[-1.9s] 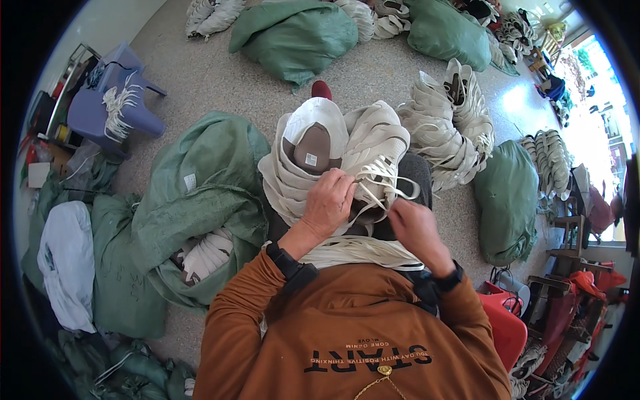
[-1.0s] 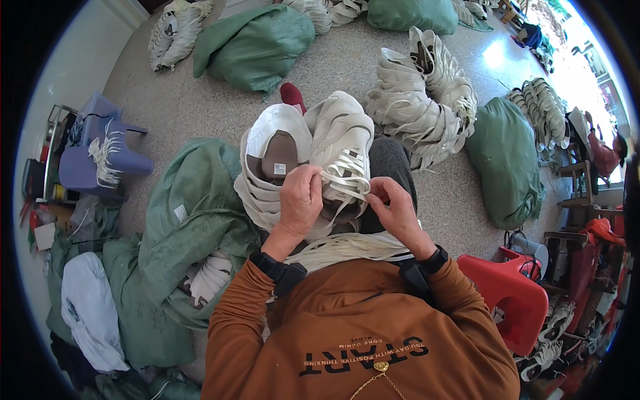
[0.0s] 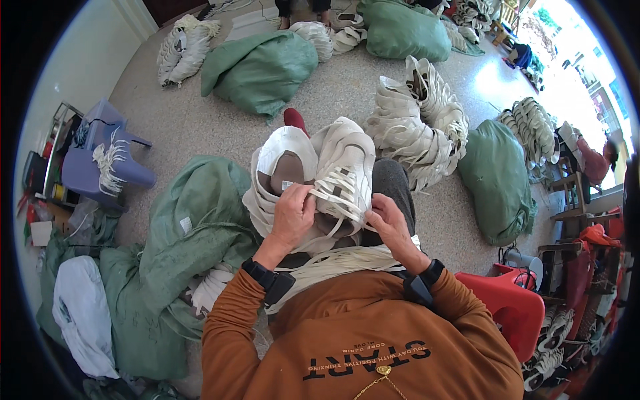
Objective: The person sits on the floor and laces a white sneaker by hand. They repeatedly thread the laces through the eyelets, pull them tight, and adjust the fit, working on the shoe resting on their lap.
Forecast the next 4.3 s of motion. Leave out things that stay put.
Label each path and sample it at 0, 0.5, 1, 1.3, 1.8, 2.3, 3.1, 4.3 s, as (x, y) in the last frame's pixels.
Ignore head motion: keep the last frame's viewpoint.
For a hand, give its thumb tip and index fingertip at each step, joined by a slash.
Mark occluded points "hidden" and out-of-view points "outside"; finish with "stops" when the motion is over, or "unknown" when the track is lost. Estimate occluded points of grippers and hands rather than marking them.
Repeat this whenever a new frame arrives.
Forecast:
white laced sneaker upper: (342, 182) (311, 232) (312, 229) (321, 230) stops
white sneaker upper: hidden (348, 156) (340, 172) (338, 169) (336, 173) (347, 172) (345, 170) (341, 173)
left hand: (314, 199)/(313, 189) (311, 227)/(302, 223) (315, 222)/(314, 210) (310, 194)/(306, 181) (315, 162)/(313, 163) (341, 140)/(339, 138) (302, 127)/(302, 127) (351, 248)/(351, 246)
right hand: (369, 212)/(371, 197) (355, 142)/(343, 137) (363, 197)/(364, 194) (355, 261)/(359, 260) (358, 242)/(358, 236) (357, 232)/(360, 217) (366, 204)/(365, 184) (390, 243)/(386, 238)

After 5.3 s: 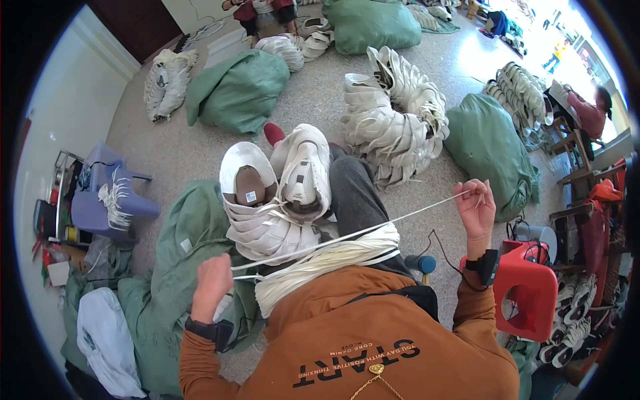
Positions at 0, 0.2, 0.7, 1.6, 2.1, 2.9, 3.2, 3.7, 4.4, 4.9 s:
white flat shoelace: (345, 237) (377, 233) (332, 178) (323, 177) (312, 177) (302, 176) (340, 177) (366, 199) (343, 217) (322, 178)
left hand: (226, 264)/(226, 262) (270, 248)/(266, 246) (325, 189)/(321, 178) (326, 188)/(322, 181) (316, 180)/(318, 182) (306, 193)/(313, 193) (310, 216)/(315, 221) (294, 236)/(298, 245) (320, 222)/(323, 229) (317, 199)/(316, 200)
right hand: (491, 184)/(489, 196) (475, 178)/(473, 178) (341, 182)/(339, 181) (328, 176)/(331, 174) (321, 187)/(329, 184) (319, 173)/(314, 170) (352, 177)/(350, 165) (402, 191)/(402, 190) (390, 203)/(390, 197) (335, 201)/(333, 197)

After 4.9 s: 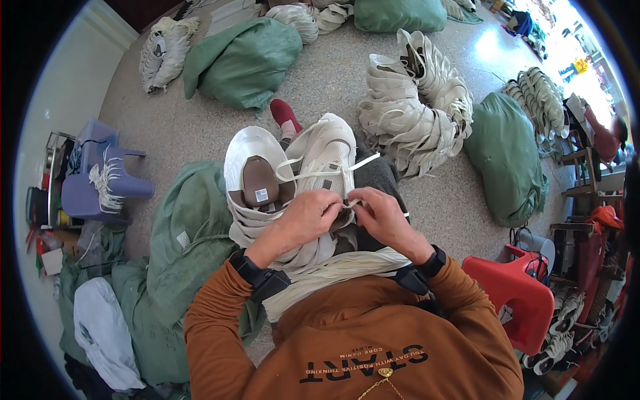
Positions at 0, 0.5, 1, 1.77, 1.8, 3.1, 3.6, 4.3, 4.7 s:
white flat shoelace: (345, 180) (352, 174) (348, 175) (350, 178) (350, 179) (350, 186) (346, 181) (348, 173) (362, 170)
left hand: (338, 205)/(336, 204) (332, 203)/(329, 197) (329, 155)/(320, 143) (331, 165)/(342, 139) (331, 170)/(343, 148) (338, 186)/(352, 170) (336, 180)/(353, 168) (332, 166)/(345, 156) (317, 199)/(328, 190)
right hand: (358, 208)/(356, 203) (365, 202)/(367, 205) (343, 208)/(335, 200) (359, 179)/(353, 185) (359, 179)/(353, 185) (355, 192)/(352, 196) (351, 188)/(353, 186) (340, 185)/(337, 172) (300, 152)/(301, 144)

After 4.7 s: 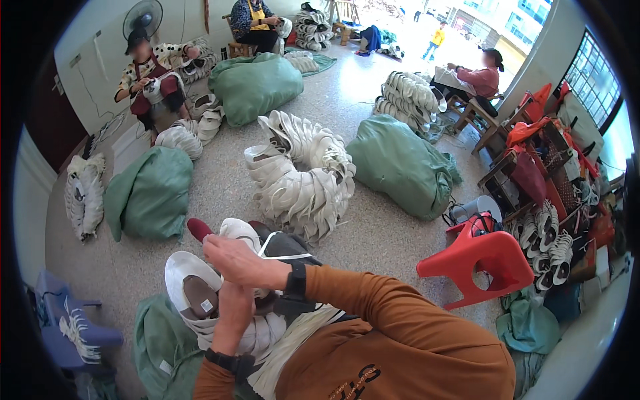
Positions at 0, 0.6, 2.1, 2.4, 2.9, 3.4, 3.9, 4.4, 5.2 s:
white sneaker upper: (245, 255) (247, 267) (241, 257) (245, 257) (245, 258) (249, 263) (244, 265) (239, 268) (239, 268)
white flat shoelace: (268, 252) (242, 270) (256, 253) (258, 251) (254, 254) (257, 282) (264, 261) (246, 306) (247, 302)
left hand: (248, 290)/(252, 280) (218, 288)/(225, 285) (243, 275)/(233, 258) (237, 272)/(235, 264) (233, 266)/(233, 266) (238, 268)/(233, 262) (251, 290)/(249, 288) (236, 325)/(234, 322) (246, 323)/(239, 316)
right hand: (216, 260)/(214, 253) (242, 250)/(243, 248) (268, 281)/(253, 270) (253, 276)/(249, 269) (254, 293)/(259, 290) (291, 341)/(298, 346) (303, 253)/(296, 251) (250, 301)/(245, 296) (255, 318)/(252, 315)

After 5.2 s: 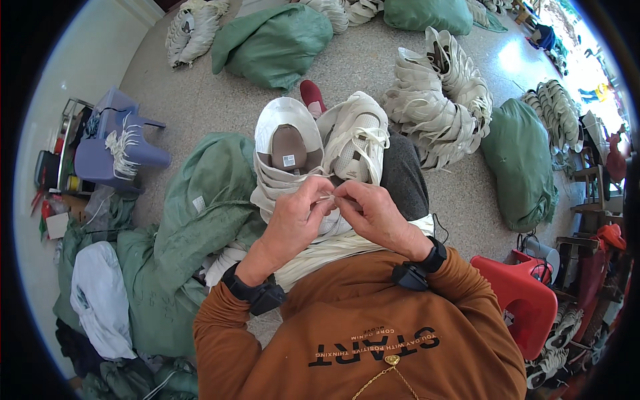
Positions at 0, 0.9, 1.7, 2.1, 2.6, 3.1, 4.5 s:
white flat shoelace: (345, 180) (353, 202) (363, 160) (363, 165) (363, 162) (363, 158) (369, 148)
left hand: (328, 200)/(327, 190) (369, 167)/(344, 132) (381, 206)/(376, 203) (381, 206)/(375, 204) (380, 203)/(370, 203) (380, 196)/(367, 199) (378, 198)/(367, 201)
right hand: (341, 201)/(341, 196) (338, 303)/(330, 299) (387, 140)/(379, 130) (359, 133)/(346, 130) (353, 107)/(349, 98) (377, 143)/(373, 138) (414, 118)/(412, 113)

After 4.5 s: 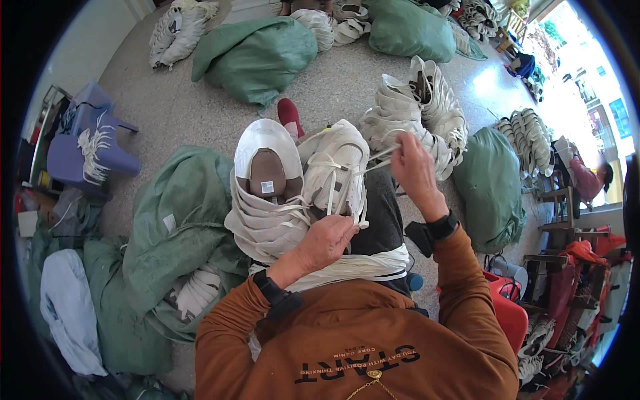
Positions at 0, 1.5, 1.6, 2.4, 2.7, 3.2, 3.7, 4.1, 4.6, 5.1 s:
white flat shoelace: (350, 180) (345, 192) (345, 191) (346, 193) (339, 219) (330, 239) (331, 233) (329, 228) (352, 236) (337, 220)
left hand: (357, 230)/(346, 232) (359, 231)/(350, 231) (359, 231)/(350, 231) (352, 225)/(350, 233) (328, 269)/(331, 289) (310, 306)/(311, 327) (331, 300)/(334, 318) (325, 290)/(328, 304) (350, 249)/(341, 251) (323, 236)/(329, 258)
right hand: (396, 151)/(395, 146) (340, 162)/(341, 163) (340, 163)/(341, 164) (340, 139)/(351, 128) (339, 138)/(350, 130) (339, 138)/(348, 128) (350, 171)/(347, 164) (363, 169)/(360, 159) (412, 229)/(403, 241) (345, 128)/(354, 130)

